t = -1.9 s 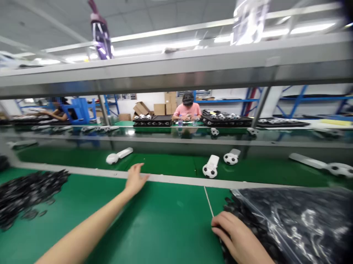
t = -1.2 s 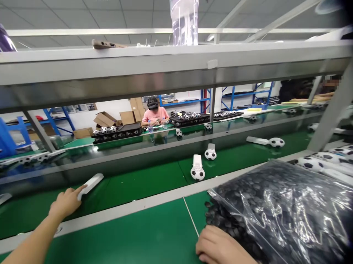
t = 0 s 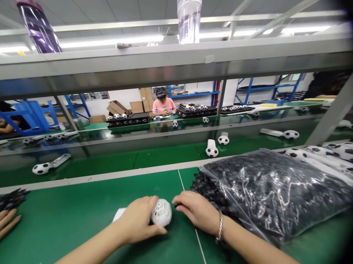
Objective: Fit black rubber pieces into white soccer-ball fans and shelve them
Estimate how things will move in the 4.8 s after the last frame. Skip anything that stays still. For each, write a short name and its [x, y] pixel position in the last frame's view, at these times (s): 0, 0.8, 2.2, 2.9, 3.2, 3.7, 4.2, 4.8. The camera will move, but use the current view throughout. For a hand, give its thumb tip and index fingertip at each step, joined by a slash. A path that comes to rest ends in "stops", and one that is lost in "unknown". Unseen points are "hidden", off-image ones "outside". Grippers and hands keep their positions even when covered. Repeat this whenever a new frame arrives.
white soccer-ball fan: [148, 213] [158, 204] [156, 201] [155, 199] [154, 200] [156, 202] [161, 202] [162, 198]
left hand: [165, 234]/[160, 209] [173, 214]/[168, 188] [156, 208]/[173, 193] [177, 222]/[173, 193] [176, 219]/[173, 194] [178, 228]/[175, 198] [171, 229]/[179, 202] [170, 228]/[178, 204]
right hand: [179, 207]/[173, 206] [173, 213]/[176, 213] [186, 204]/[182, 202] [176, 213]/[177, 214] [175, 214]/[178, 210] [185, 200]/[188, 194] [191, 195]/[186, 196] [176, 218]/[176, 217]

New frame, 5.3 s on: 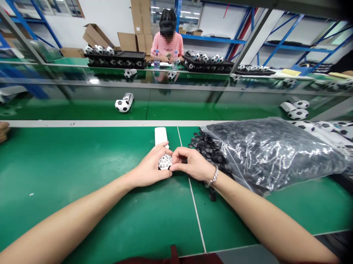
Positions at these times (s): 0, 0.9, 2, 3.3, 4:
white soccer-ball fan: [163, 151] [164, 151] [170, 155] stops
left hand: [170, 172]/[174, 158] [166, 173]/[168, 153] [166, 169]/[170, 156] [162, 171]/[171, 156] [166, 168]/[170, 155]
right hand: [168, 169]/[175, 165] [186, 157]/[186, 157] [167, 165]/[167, 164] stops

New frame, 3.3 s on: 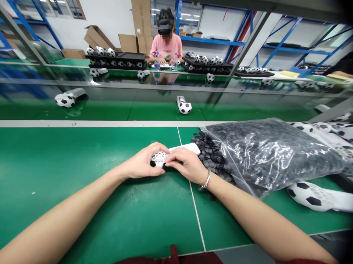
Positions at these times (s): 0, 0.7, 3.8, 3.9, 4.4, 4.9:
right hand: [166, 164]/[166, 165] [166, 165]/[167, 164] [172, 159]/[171, 158] [172, 159]/[172, 160] [171, 158]/[171, 159] [178, 149]/[176, 150]

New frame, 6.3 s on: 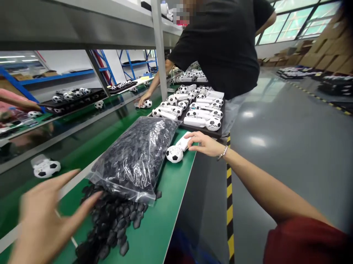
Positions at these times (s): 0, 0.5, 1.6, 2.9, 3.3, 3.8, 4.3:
white soccer-ball fan: hidden [8, 203] outside outside outside outside [24, 179]
white soccer-ball fan: [179, 148] [185, 144] hidden hidden hidden hidden hidden
left hand: [124, 190]/[118, 164] [184, 161]/[181, 148] outside unknown
right hand: [190, 148]/[190, 149] [209, 152]/[208, 153] outside outside outside/[16, 220] [6, 239]/[24, 217] [80, 249]/[82, 254]

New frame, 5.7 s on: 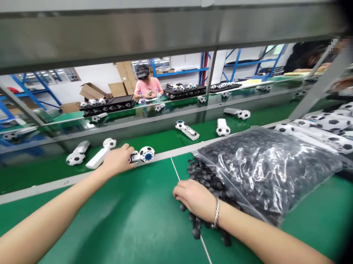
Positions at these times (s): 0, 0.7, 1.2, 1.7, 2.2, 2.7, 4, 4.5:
white soccer-ball fan: [140, 155] [138, 230] [144, 234] [145, 229] [142, 224] [141, 221] [141, 221] [148, 216]
left hand: [133, 164]/[133, 154] [150, 229]/[150, 196] [165, 231]/[157, 194] [164, 225]/[159, 199] [145, 221]/[156, 194] [143, 218]/[162, 197] [165, 226]/[161, 199] [165, 238]/[164, 201]
right hand: [178, 197]/[178, 199] [173, 197]/[173, 198] [163, 227]/[164, 228] [163, 226]/[159, 200] [185, 206]/[185, 205] [174, 216]/[169, 219] [164, 224]/[166, 207] [191, 179]/[192, 179]

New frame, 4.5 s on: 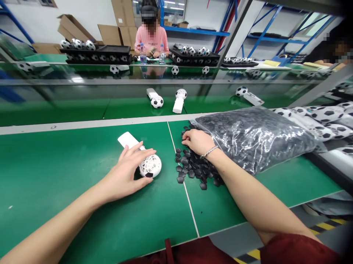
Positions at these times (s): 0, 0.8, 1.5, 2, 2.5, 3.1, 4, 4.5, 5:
white soccer-ball fan: [142, 156] [145, 156] [146, 154] [146, 154] [146, 154] [148, 155] [153, 156] stops
left hand: [154, 179]/[157, 154] [147, 178]/[159, 157] [153, 173]/[157, 159] [151, 174]/[156, 159] [151, 176]/[156, 159] [155, 178]/[158, 161] [143, 175]/[153, 155] [146, 173]/[152, 155] [150, 171]/[153, 155]
right hand: [184, 142]/[184, 142] [162, 166]/[159, 166] [153, 172]/[158, 162] [152, 171]/[158, 163] [154, 173]/[155, 171] [166, 154]/[169, 153] [169, 154]/[164, 153] [156, 169]/[154, 169] [152, 168]/[154, 168]

